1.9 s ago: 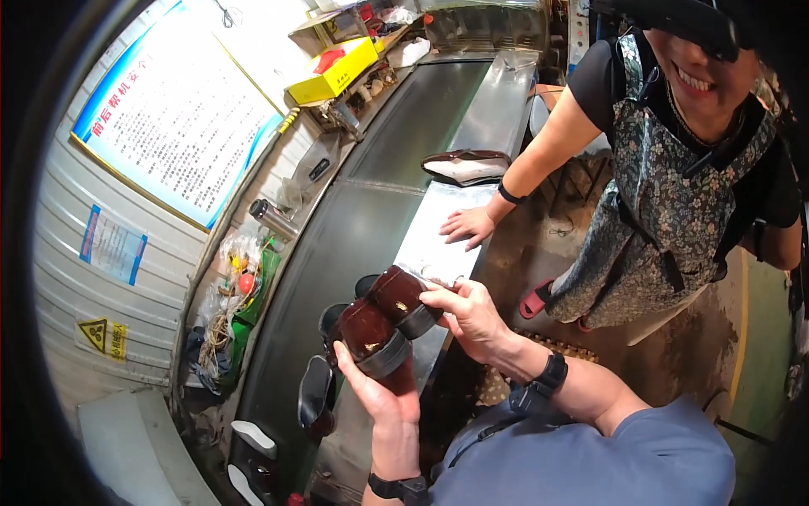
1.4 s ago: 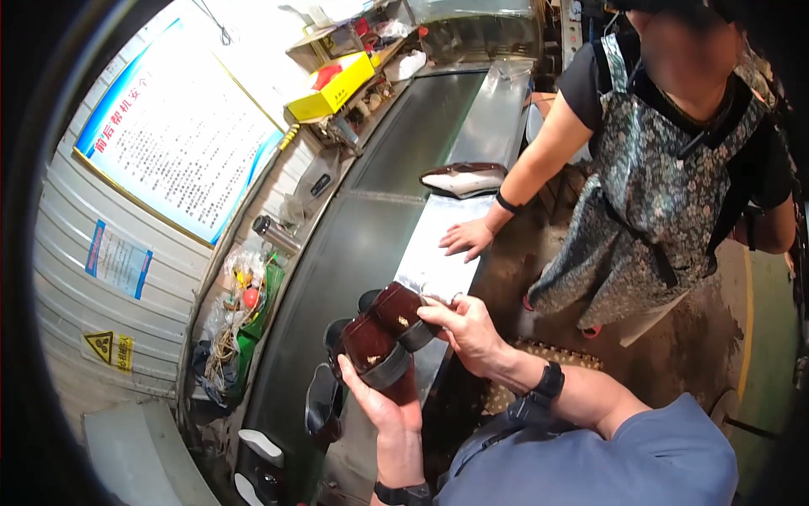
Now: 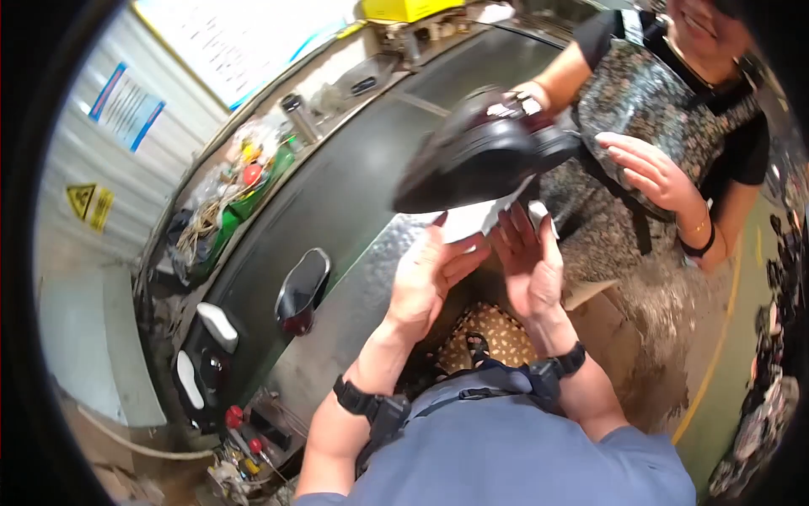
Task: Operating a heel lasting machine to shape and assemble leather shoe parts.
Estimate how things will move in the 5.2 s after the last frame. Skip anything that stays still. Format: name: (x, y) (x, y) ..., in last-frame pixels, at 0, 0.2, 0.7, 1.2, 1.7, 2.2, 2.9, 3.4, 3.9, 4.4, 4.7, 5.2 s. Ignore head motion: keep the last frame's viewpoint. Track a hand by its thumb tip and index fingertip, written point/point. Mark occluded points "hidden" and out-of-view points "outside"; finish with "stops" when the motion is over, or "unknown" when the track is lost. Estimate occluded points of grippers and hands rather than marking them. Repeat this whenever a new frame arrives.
burgundy leather shoe upper: (302, 292) (299, 287) (362, 296) (326, 340) (329, 344) (324, 336) (393, 302) (407, 312) (393, 243) (375, 283) (378, 299) (389, 307)
green shoe last with white insole: (217, 326) (217, 326) (217, 326) (217, 326) (217, 326) (217, 326) (217, 326) (232, 304) (304, 292) (320, 277) (393, 298) (407, 304)
left hand: (411, 244)/(436, 224) (342, 299)/(333, 279) (337, 286)/(346, 273) (274, 318)/(308, 303) (271, 332)/(304, 307) (259, 322)/(297, 310) (260, 295)/(246, 297) (258, 320)/(234, 319) (334, 332)/(327, 313) (333, 281)/(355, 279) (335, 281)/(338, 286) (357, 287)/(337, 298)
right hand: (528, 221)/(515, 213) (475, 300)/(475, 278) (374, 328)/(377, 289) (357, 381)/(364, 349) (350, 369)/(365, 337) (353, 391)/(365, 359) (387, 302)/(394, 294) (416, 310)/(419, 308) (451, 239)/(431, 244) (435, 289)/(416, 273) (428, 330)/(409, 312) (432, 330)/(410, 292)

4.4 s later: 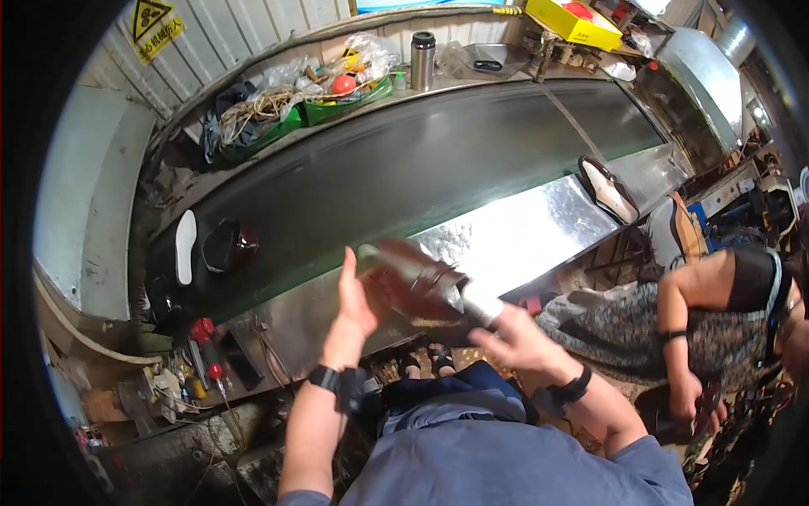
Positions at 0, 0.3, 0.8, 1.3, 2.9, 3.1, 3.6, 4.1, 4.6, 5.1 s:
burgundy leather shoe upper: (415, 281) (402, 287) (409, 299) (389, 324) outside outside outside stops
green shoe last with white insole: (373, 257) (429, 303) (444, 313) (418, 345) outside stops
left hand: (376, 258)/(399, 267) (370, 250)/(369, 255) (391, 269)/(362, 266) (358, 290)/(347, 298) outside outside outside outside outside outside
right hand: (482, 333)/(472, 306) (441, 355)/(436, 331) (444, 355)/(444, 309) (442, 369)/(434, 313) outside outside outside outside outside outside

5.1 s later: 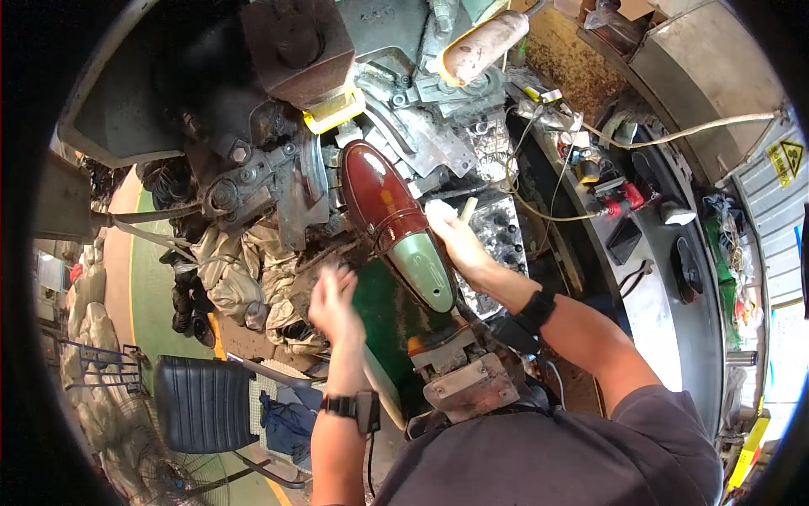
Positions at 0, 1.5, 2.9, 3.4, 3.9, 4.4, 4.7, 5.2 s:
green shoe last with white insole: (423, 269) (419, 263) (413, 271) (413, 269) (409, 261) (418, 272) stops
left hand: (328, 276)/(336, 271) (343, 219)/(373, 202) (348, 225)/(378, 209) (354, 237)/(381, 220) (347, 219)/(377, 202) (338, 270)/(329, 252) (670, 479)/(680, 479) (728, 402)/(737, 404)
right hand: (426, 214)/(417, 218) (430, 198)/(401, 200) (423, 205)/(388, 221) (425, 196)/(381, 214) (431, 201)/(400, 213) (599, 316)/(593, 312) (626, 332)/(623, 326) (694, 335)/(692, 348)

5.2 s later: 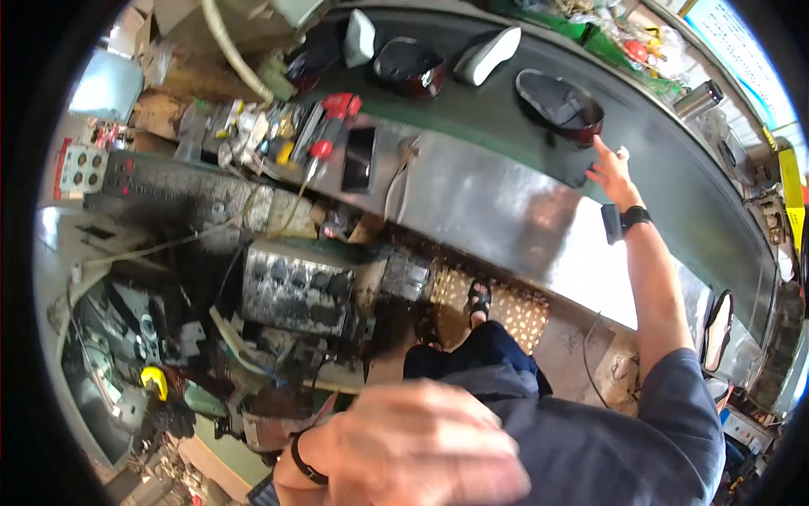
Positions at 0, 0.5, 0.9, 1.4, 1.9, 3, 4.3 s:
burgundy leather shoe upper: (560, 105) (566, 122) hidden hidden hidden (622, 247) (539, 253)
green shoe last with white insole: (488, 56) (488, 56) hidden hidden hidden (549, 148) (545, 302)
left hand: (471, 464)/(513, 472) (498, 204)/(494, 181) (575, 157)/(596, 186) (637, 148)/(631, 182) (614, 131)/(610, 145) (506, 177)/(535, 167) (549, 200)/(525, 185)
right hand: (594, 139)/(615, 148) (581, 149)/(608, 127) (549, 220)/(574, 208) (579, 247)/(610, 241) (586, 208)/(593, 198) (638, 315)/(623, 288) (527, 321)/(559, 288)

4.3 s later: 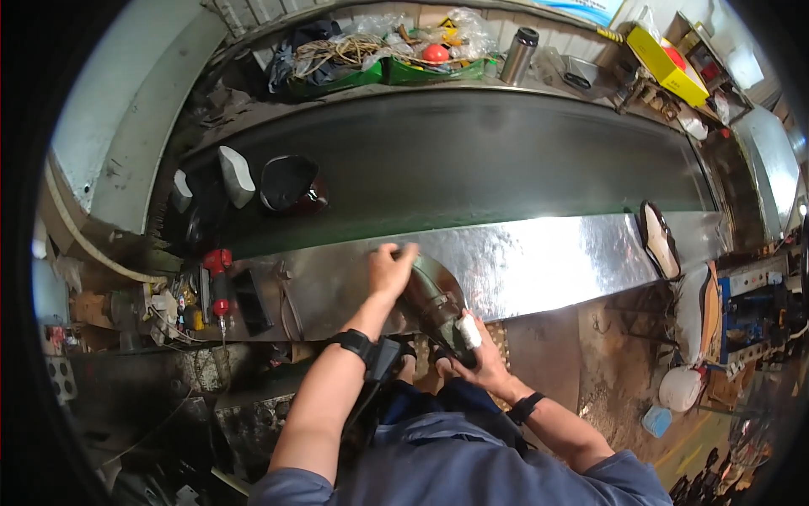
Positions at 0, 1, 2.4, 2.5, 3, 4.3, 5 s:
burgundy leather shoe upper: (434, 299) (276, 459) outside stops
green shoe last with white insole: (458, 339) (345, 498) outside stops
left hand: (415, 249)/(392, 246) (222, 421)/(221, 426) outside outside outside outside outside
right hand: (456, 360)/(463, 320) (294, 407)/(288, 395) outside outside (223, 505)/outside (219, 505)/outside (226, 504)/outside

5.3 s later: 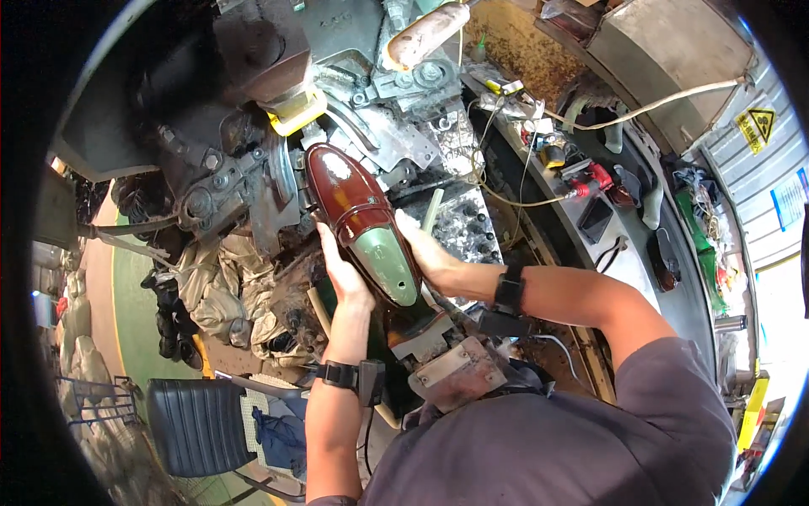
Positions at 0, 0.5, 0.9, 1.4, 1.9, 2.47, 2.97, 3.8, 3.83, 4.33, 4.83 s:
burgundy leather shoe upper: hidden hidden (292, 394) (676, 416) (702, 354) (685, 345) (694, 429) stops
green shoe last with white insole: hidden hidden (370, 410) (670, 437) (712, 332) (695, 342) (695, 429) stops
burgundy leather shoe upper: (664, 259) (664, 259) (664, 259) (664, 259) (664, 259) (664, 259) (747, 288) (694, 356) (696, 357) (723, 362) (701, 337)
green shoe last with white insole: (652, 205) (652, 205) (652, 205) (652, 205) (652, 205) (652, 205) (652, 205) (669, 262) (671, 271) (667, 346) (638, 364)
left hand: (318, 231)/(355, 211) (401, 338)/(389, 315) (260, 369)/(248, 352) (429, 214)/(426, 194) (603, 286)/(609, 291) (625, 291)/(615, 295) (667, 299)/(671, 293) (653, 265)/(666, 260) (654, 273)/(667, 273) (668, 351)/(661, 353) (657, 312)/(651, 307)
right hand: (402, 215)/(382, 229) (459, 240)/(462, 247) (461, 320)/(449, 280) (526, 407)/(576, 345) (660, 382)/(681, 325) (670, 354)/(674, 340) (649, 443)/(647, 447) (654, 406)/(648, 397) (655, 406)/(648, 397) (677, 401)/(680, 393) (618, 370)/(649, 372)

